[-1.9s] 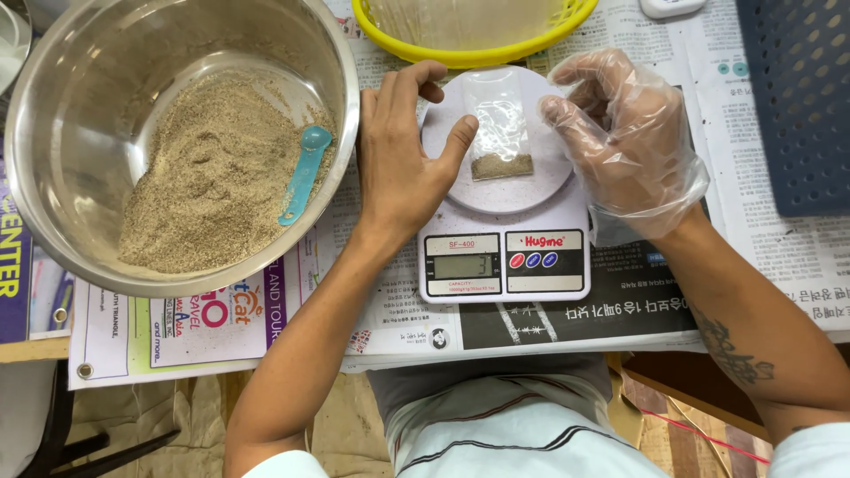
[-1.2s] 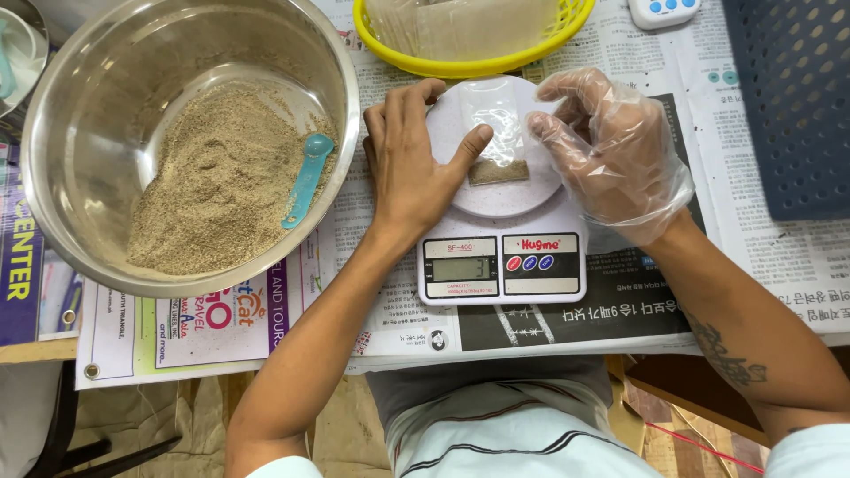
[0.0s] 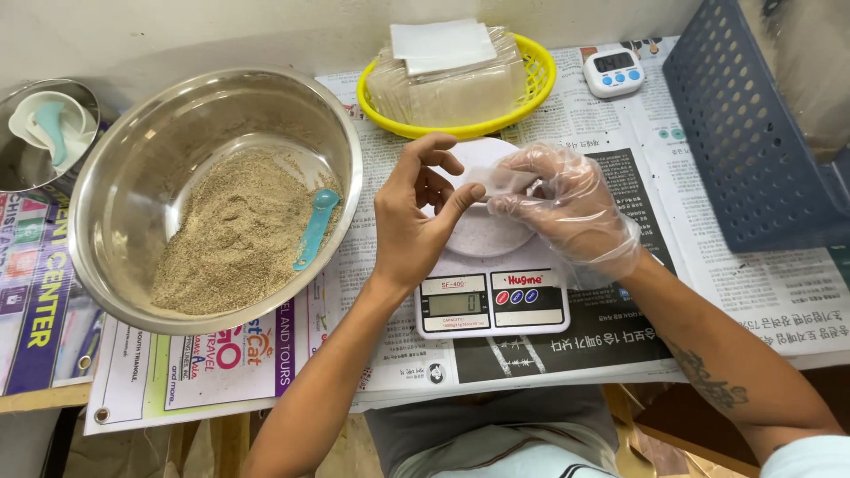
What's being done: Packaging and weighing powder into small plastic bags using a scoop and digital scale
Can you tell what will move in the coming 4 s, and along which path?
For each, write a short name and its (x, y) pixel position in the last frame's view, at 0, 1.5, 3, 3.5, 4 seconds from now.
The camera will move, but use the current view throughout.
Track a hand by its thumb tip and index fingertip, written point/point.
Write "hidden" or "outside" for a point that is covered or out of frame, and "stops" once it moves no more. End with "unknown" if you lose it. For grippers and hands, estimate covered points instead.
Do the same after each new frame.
small clear plastic bag: (486, 186) outside hidden hidden hidden
left hand: (481, 180)/(454, 142) outside (823, 49)/(839, 22) (482, 80)/(493, 70) (471, 110)/(466, 82)
right hand: (483, 199)/(501, 175) outside outside/(809, 138) (655, 160)/(621, 113) (531, 184)/(517, 161)

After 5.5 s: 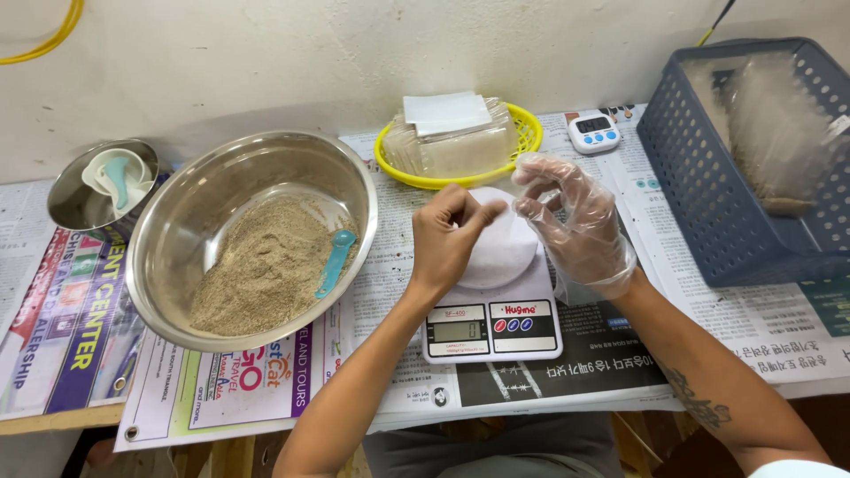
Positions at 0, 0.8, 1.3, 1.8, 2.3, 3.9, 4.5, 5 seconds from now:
small clear plastic bag: (502, 212) (506, 221) (511, 232) (492, 222) (420, 235) (183, 215) (190, 217) (198, 216)
light blue measuring scoop: (336, 262) (336, 262) (336, 262) (336, 262) (336, 262) (292, 188) (313, 194) (302, 187)
left hand: (506, 206)/(490, 215) (507, 205)/(490, 222) (511, 208)/(503, 222) (510, 226)/(513, 206) (452, 252)/(428, 221) (206, 211)/(175, 225) (217, 212)/(185, 224) (219, 216)/(187, 226)
right hand: (514, 197)/(523, 166) (512, 210)/(520, 187) (524, 201)/(522, 200) (502, 223)/(502, 212) (443, 233)/(403, 233) (286, 198)/(238, 165) (308, 184)/(292, 181) (315, 145)/(308, 155)

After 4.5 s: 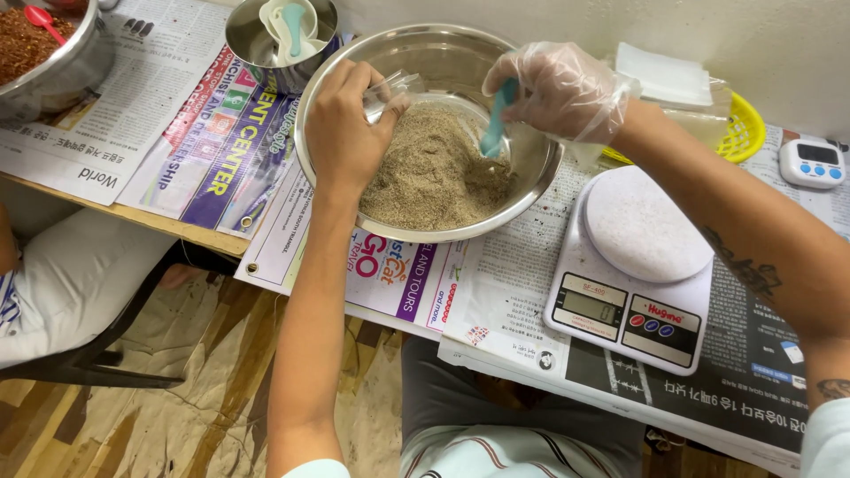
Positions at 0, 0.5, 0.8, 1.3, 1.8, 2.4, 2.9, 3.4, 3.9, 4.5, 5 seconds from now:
small clear plastic bag: (389, 93) (395, 94) (394, 96) (403, 99) (413, 112) (398, 111) (403, 86) (415, 100) (421, 106) (394, 107) (358, 87)
light blue measuring scoop: (498, 117) (486, 105) (486, 136) (512, 176) (513, 95) (408, 103) (542, 102) (508, 171) (519, 92) (430, 86) (448, 177)
left hand: (413, 97)/(383, 97) (410, 103)/(383, 100) (410, 105)/(382, 104) (417, 116)/(390, 106) (406, 126)/(395, 110) (431, 118)/(403, 113) (420, 107)/(407, 104) (428, 120)/(412, 113) (429, 129)/(407, 119) (429, 121)/(409, 118) (355, 66)/(384, 58)
right hand: (510, 103)/(495, 95) (532, 64)/(523, 72) (548, 79)/(512, 94) (525, 153)/(520, 167) (563, 76)/(549, 90) (434, 93)/(471, 98) (570, 62)/(555, 77) (520, 147)/(509, 163) (572, 72)/(552, 83) (467, 80)/(485, 97) (469, 204)/(450, 179)

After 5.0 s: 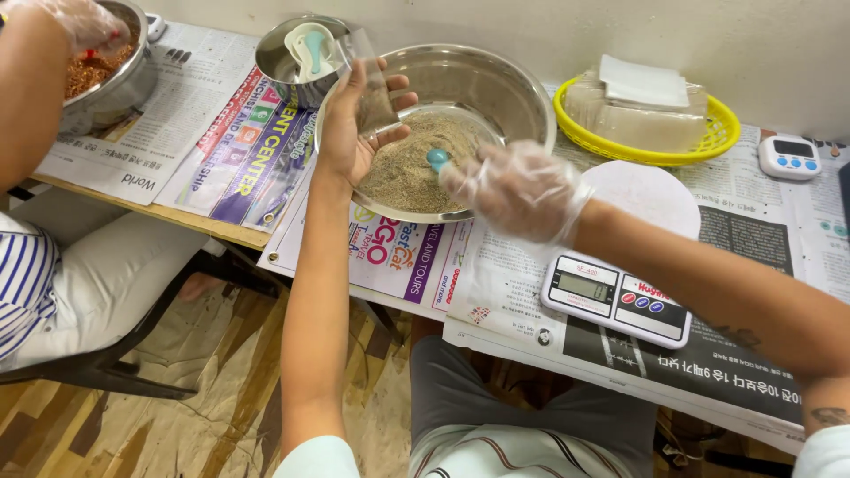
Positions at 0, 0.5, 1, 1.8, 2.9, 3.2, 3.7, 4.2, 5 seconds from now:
small clear plastic bag: (368, 86) (587, 106) (667, 191) (685, 186) (668, 174) (672, 181) (675, 172) (686, 169) (698, 164)
light blue measuring scoop: (446, 167) (455, 189) stops
left hand: (365, 67)/(390, 64) (583, 54)/(631, 55) (662, 192)/(663, 157) (669, 197)/(660, 186) (660, 190)/(651, 196) (669, 203)/(655, 195) (669, 197)/(660, 191) (668, 198)/(650, 199) (668, 188)/(662, 193)
right hand: (463, 184)/(447, 164) (589, 137)/(585, 112) (683, 179)/(688, 167) (675, 194)/(685, 176) (676, 189)/(679, 187) (688, 190)/(695, 187) (674, 189)/(685, 188) (683, 190)/(682, 180) (697, 173)/(684, 181)

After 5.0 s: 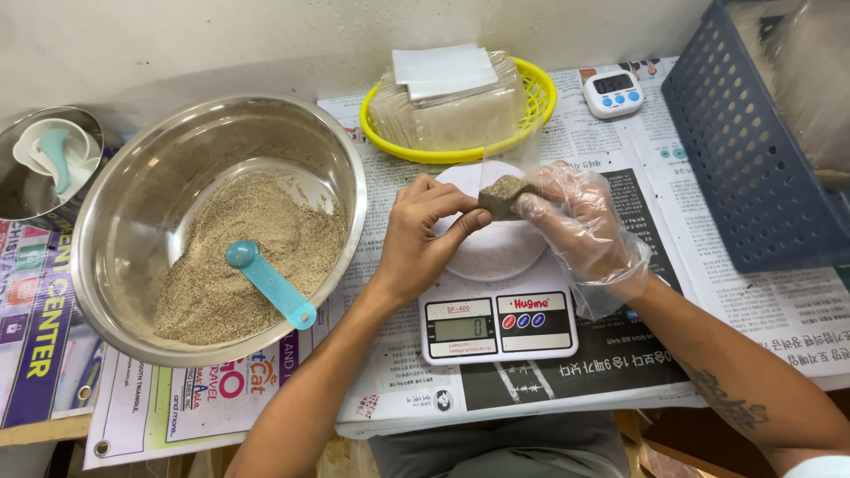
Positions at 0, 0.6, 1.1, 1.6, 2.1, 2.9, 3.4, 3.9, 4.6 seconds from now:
small clear plastic bag: (509, 173) (502, 195) (503, 201) (495, 192) (496, 207) (491, 216) (491, 216) (491, 216) (497, 210)
left hand: (490, 210)/(487, 216) (499, 218)/(487, 215) (501, 218)/(492, 218) (490, 213)/(481, 208) (482, 206)/(477, 210) (462, 198)/(460, 197) (460, 200)/(457, 193) (460, 201)/(460, 195) (471, 201)/(454, 169)
right hand: (506, 193)/(499, 201) (485, 212)/(497, 193) (500, 221)/(511, 205) (507, 203)/(529, 206) (516, 204)/(517, 160) (510, 189)/(518, 173) (527, 186)/(538, 196) (514, 199)/(519, 190) (501, 203)/(510, 192)

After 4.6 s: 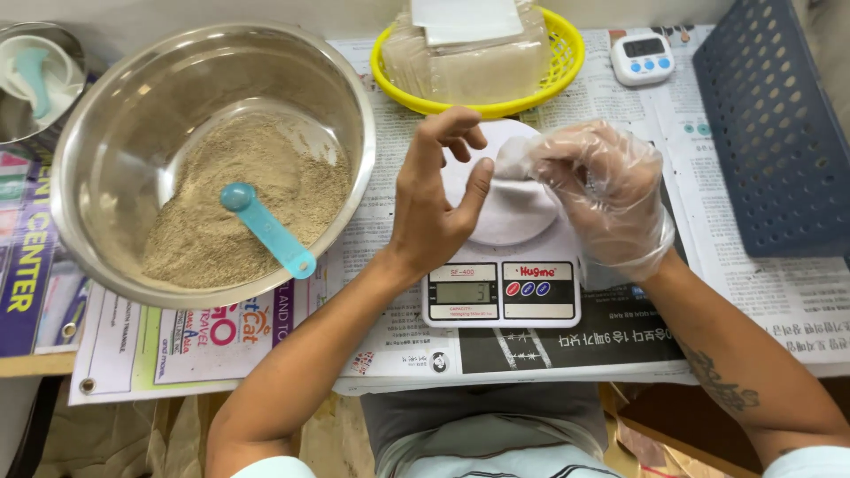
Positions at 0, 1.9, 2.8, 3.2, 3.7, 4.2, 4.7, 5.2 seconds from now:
small clear plastic bag: (518, 170) (129, 112) (166, 132) (176, 130) (182, 138) (178, 141) (49, 111) (91, 111)
light blue measuring scoop: (270, 230) (316, 172) (207, 88) (204, 123) (190, 131) (228, 130) (212, 51) (250, 225)
left hand: (492, 157)/(479, 118) (163, 150)/(129, 131) (186, 163)/(169, 160) (148, 156)/(148, 143) (132, 147)/(168, 135) (123, 141)/(160, 160) (36, 151)/(55, 152) (112, 143)/(85, 131)
right hand: (523, 163)/(534, 151) (338, 131)/(379, 171) (293, 42)/(218, 21) (249, 74)/(243, 65) (247, 104)/(254, 101) (291, 114)/(295, 113) (287, 57)/(268, 55) (321, 242)/(295, 198)

